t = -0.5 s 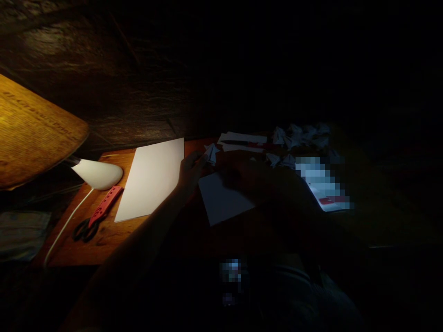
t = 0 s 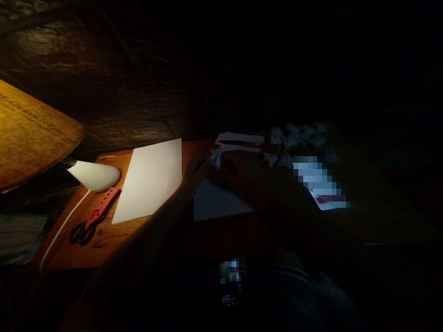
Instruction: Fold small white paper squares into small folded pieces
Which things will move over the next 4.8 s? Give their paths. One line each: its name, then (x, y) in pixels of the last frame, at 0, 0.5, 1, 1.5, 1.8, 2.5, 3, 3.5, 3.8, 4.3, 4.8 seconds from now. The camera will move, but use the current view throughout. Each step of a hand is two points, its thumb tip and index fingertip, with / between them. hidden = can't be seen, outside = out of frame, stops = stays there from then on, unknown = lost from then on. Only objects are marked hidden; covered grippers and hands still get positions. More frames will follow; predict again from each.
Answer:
right hand: (220, 173)/(219, 169) (221, 170)/(216, 166) (223, 170)/(221, 170) (218, 167)/(223, 155) (219, 166)/(222, 157) (221, 166)/(220, 163) (222, 167)/(221, 164) (223, 166)/(222, 164) (222, 166)/(221, 165) (223, 166)/(224, 167) (218, 168)/(224, 171)

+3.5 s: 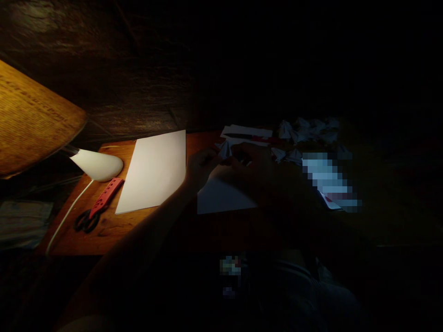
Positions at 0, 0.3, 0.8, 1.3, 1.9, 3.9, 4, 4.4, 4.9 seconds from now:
small folded white paper piece: (225, 149) (225, 150) (225, 150) (229, 155) (224, 162) (225, 157) stops
right hand: (228, 160)/(227, 158) (228, 160)/(227, 158) (229, 160)/(230, 160) (223, 161)/(229, 165) (224, 156)/(226, 148) (225, 160)/(224, 158) (226, 160)/(223, 158) stops

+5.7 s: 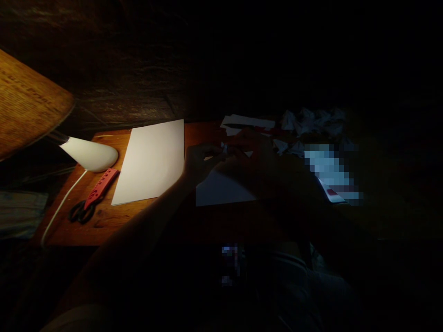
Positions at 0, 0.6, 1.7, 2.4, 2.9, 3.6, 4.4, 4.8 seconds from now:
small folded white paper piece: (224, 148) (225, 148) (225, 151) (223, 148) (223, 154) (228, 159) (222, 153) hidden
left hand: (228, 154)/(223, 158) (231, 152)/(223, 158) (226, 158)/(219, 160) (225, 153)/(211, 155) (233, 157)/(221, 158) (229, 154)/(220, 152) (220, 152)/(215, 152) (222, 159)/(221, 160)
right hand: (227, 149)/(222, 151) (227, 149)/(222, 150) (227, 154)/(232, 158) (225, 143)/(232, 148) (225, 147)/(234, 153) (225, 146)/(232, 148) (225, 156)/(223, 151) (229, 156)/(227, 155)

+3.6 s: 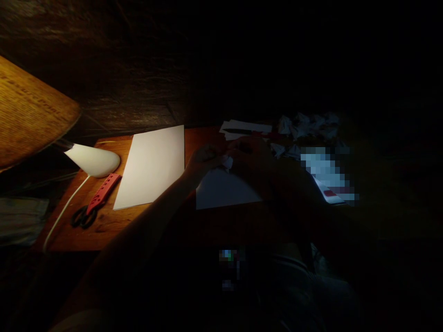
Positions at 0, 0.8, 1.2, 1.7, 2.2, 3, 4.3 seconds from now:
left hand: (229, 158)/(220, 156) (220, 156)/(215, 156) (221, 163)/(220, 164) (221, 167)/(224, 169) (221, 166)/(222, 169) (222, 167)/(222, 171) (220, 162)/(219, 167)
right hand: (224, 151)/(231, 152) (225, 160)/(222, 155) (228, 160)/(226, 159) (231, 169)/(228, 165) (229, 169)/(229, 165) (233, 160)/(231, 164) (239, 157)/(237, 157)

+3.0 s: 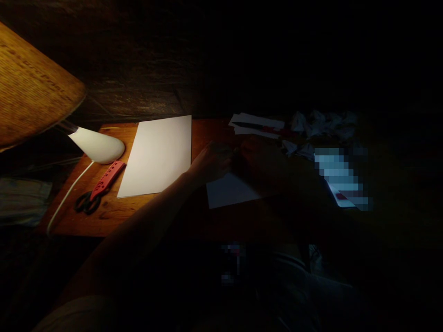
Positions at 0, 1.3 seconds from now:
right hand: (241, 155)/(238, 159) (248, 152)/(245, 152)

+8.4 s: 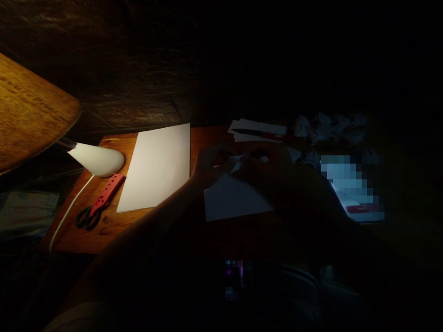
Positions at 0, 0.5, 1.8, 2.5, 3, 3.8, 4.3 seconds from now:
left hand: (235, 159)/(234, 155) (240, 164)/(231, 166) (230, 166)/(224, 163) (240, 159)/(232, 162) (241, 163)/(239, 164) (240, 163)/(239, 164) (241, 166)/(236, 155)
right hand: (236, 157)/(242, 160) (234, 158)/(239, 157) (232, 161)/(235, 167) (238, 163)/(240, 160) (236, 165)/(246, 170) (240, 165)/(242, 167) (241, 161)/(243, 165)

